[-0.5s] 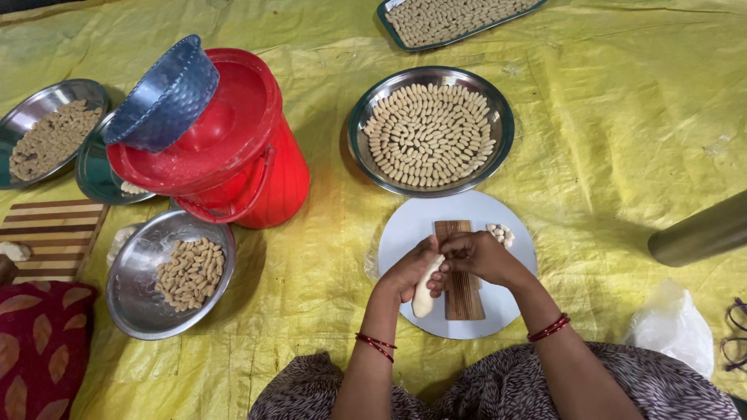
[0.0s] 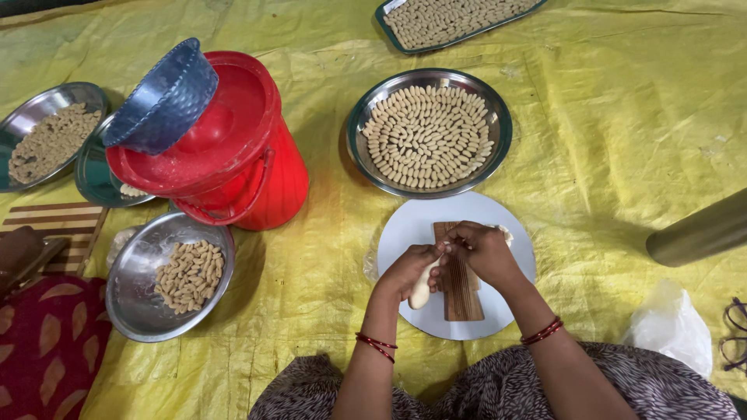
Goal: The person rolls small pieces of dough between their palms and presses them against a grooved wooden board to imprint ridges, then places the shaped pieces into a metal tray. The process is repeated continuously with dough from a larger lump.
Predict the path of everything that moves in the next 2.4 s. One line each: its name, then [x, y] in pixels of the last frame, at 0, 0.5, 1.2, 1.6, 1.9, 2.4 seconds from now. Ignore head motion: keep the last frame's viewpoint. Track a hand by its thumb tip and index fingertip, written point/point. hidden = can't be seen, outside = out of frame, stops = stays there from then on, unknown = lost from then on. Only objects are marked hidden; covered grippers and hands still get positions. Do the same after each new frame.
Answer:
elongated dough lump: [421, 288] [424, 289] [408, 292] [415, 263] [418, 248] [415, 268]
small dough piece: hidden hidden hidden [518, 222] [514, 240] hidden
left hand: [443, 242]/[442, 264] [442, 243]/[448, 267] [439, 257]/[436, 273] [415, 243]/[411, 251] [422, 249]/[401, 222] [410, 241]/[414, 225]
right hand: [448, 247]/[446, 240] [450, 253]/[447, 242] [443, 265]/[444, 259] [527, 219]/[520, 224] [511, 241]/[523, 241] [526, 234]/[524, 227]

